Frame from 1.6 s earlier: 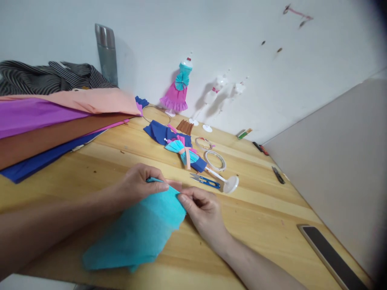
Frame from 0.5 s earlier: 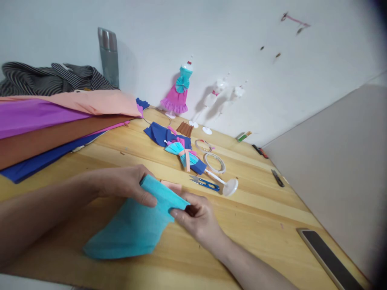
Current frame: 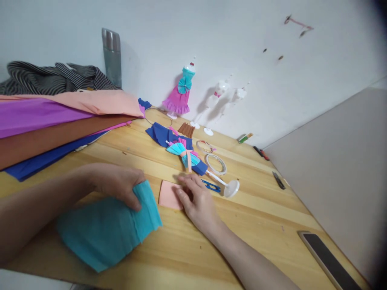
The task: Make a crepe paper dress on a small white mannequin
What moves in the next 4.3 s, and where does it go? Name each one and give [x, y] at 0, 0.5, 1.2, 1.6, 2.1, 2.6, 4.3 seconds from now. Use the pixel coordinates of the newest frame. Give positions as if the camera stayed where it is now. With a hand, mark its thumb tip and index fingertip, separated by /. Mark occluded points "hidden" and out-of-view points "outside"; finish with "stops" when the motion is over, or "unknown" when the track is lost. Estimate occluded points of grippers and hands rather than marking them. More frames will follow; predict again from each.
turquoise crepe paper sheet: [110, 228] [129, 212] [140, 233] [137, 222] [145, 212] [157, 220] [156, 225]
small folded peach paper piece: [171, 196] [179, 191] [174, 200] [186, 194] [186, 203] hidden hidden
left hand: [139, 209]/[133, 216] [151, 191]/[149, 198] [156, 206]/[162, 207] [149, 205]/[157, 206] [154, 205]/[163, 205] unknown
right hand: [177, 188]/[174, 180] [183, 186]/[190, 193] [173, 195]/[173, 190] [183, 188]/[184, 187] [193, 188]/[185, 182] [184, 195]/[191, 208] [186, 188]/[186, 196]

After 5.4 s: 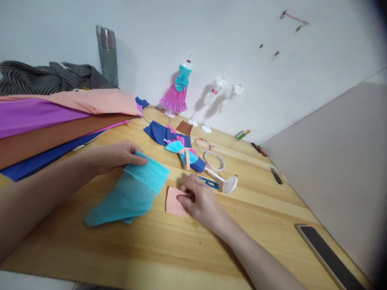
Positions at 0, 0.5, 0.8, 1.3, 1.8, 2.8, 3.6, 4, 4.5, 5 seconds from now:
turquoise crepe paper sheet: [133, 193] [136, 210] [140, 214] [142, 214] [149, 202] [151, 195] [156, 193] [158, 198] [187, 170] [173, 182]
small folded peach paper piece: [177, 202] [193, 200] [179, 195] [177, 195] [185, 201] stops
blue thread snips: [208, 182] [208, 182] [208, 182] [208, 182] [208, 182] [208, 182] [206, 179] [200, 186] [232, 183] [193, 216]
left hand: [150, 166]/[139, 169] [157, 174]/[142, 176] [163, 179]/[148, 183] [161, 176]/[146, 178] [163, 173]/[148, 176] [163, 163]/[154, 172] [166, 164]/[157, 172] [169, 171]/[160, 185] [155, 149]/[149, 171] [165, 164]/[180, 175]
right hand: [183, 196]/[183, 196] [191, 193]/[192, 189] [181, 190]/[182, 185] [180, 191]/[180, 187] [186, 187]/[180, 183] [200, 181]/[196, 183] [197, 184]/[194, 182] [180, 191]/[193, 193] [207, 175]/[219, 188] [191, 199]/[181, 191]

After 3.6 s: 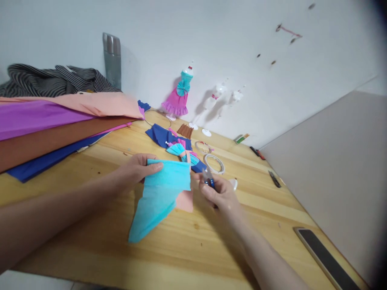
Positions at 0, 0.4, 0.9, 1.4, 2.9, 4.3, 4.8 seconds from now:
turquoise crepe paper sheet: [160, 193] [162, 199] [189, 172] [176, 183] stops
blue thread snips: [209, 180] [203, 187] [233, 185] [196, 215] [206, 191] [202, 191] [200, 189]
left hand: [169, 166]/[161, 174] [173, 173]/[164, 186] [160, 151]/[153, 172] [169, 165]/[183, 176] [172, 173]/[176, 175] stops
right hand: [199, 186]/[196, 184] [183, 192]/[195, 195] [209, 177]/[220, 190] [193, 200]/[184, 192] [201, 179]/[193, 193] [199, 182]/[204, 200] [199, 182]/[201, 200]

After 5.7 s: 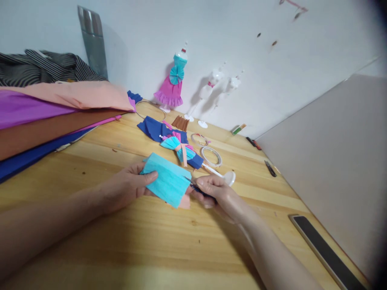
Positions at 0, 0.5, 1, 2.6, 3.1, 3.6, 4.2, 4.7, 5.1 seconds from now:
turquoise crepe paper sheet: [167, 179] [168, 179] [166, 178] [157, 166] [156, 169] [156, 172] [145, 159] [146, 159] [149, 163]
blue thread snips: [198, 189] [196, 187] [203, 189] hidden [187, 183] [182, 176] [193, 183] [180, 199] [180, 197]
left hand: [163, 173]/[171, 173] [163, 174]/[171, 175] [161, 171]/[171, 172] [164, 166]/[162, 171] [163, 168]/[166, 171] [161, 166]/[166, 168] [154, 156]/[154, 154] [153, 155]/[154, 152] [156, 161]/[157, 159]

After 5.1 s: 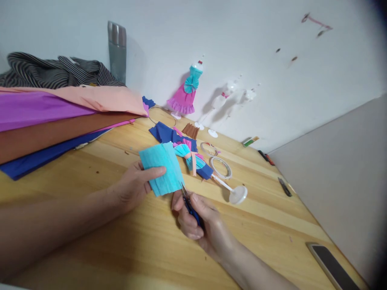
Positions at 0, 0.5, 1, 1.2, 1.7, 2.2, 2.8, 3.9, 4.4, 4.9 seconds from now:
turquoise crepe paper sheet: [161, 168] [162, 170] [162, 170] [162, 170] [163, 170] [162, 169] [162, 170] [163, 172] [163, 178] [163, 178]
left hand: [169, 168]/[169, 166] [171, 169]/[169, 167] [171, 170]/[170, 168] [171, 170]/[170, 167] [172, 169]/[171, 168] [170, 169]/[170, 167] [171, 169]/[172, 167] [172, 170]/[172, 169] [174, 172]/[172, 176] [174, 174]/[172, 178]

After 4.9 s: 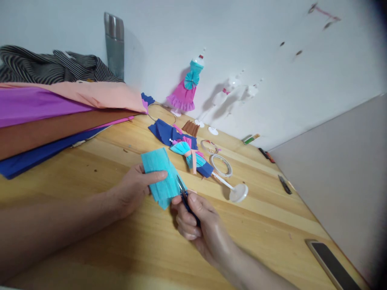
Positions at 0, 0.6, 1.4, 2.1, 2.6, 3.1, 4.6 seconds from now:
left hand: [174, 172]/[171, 176] [173, 173]/[173, 178] [171, 173]/[178, 177] [176, 179]/[179, 186] [175, 177]/[178, 184] [170, 171]/[175, 170] [175, 182]/[179, 182]
right hand: [188, 192]/[177, 203] [188, 193]/[178, 205] [193, 197]/[178, 207] [191, 194]/[178, 208] [196, 197]/[181, 210] [194, 197]/[181, 211] [193, 200]/[196, 228]

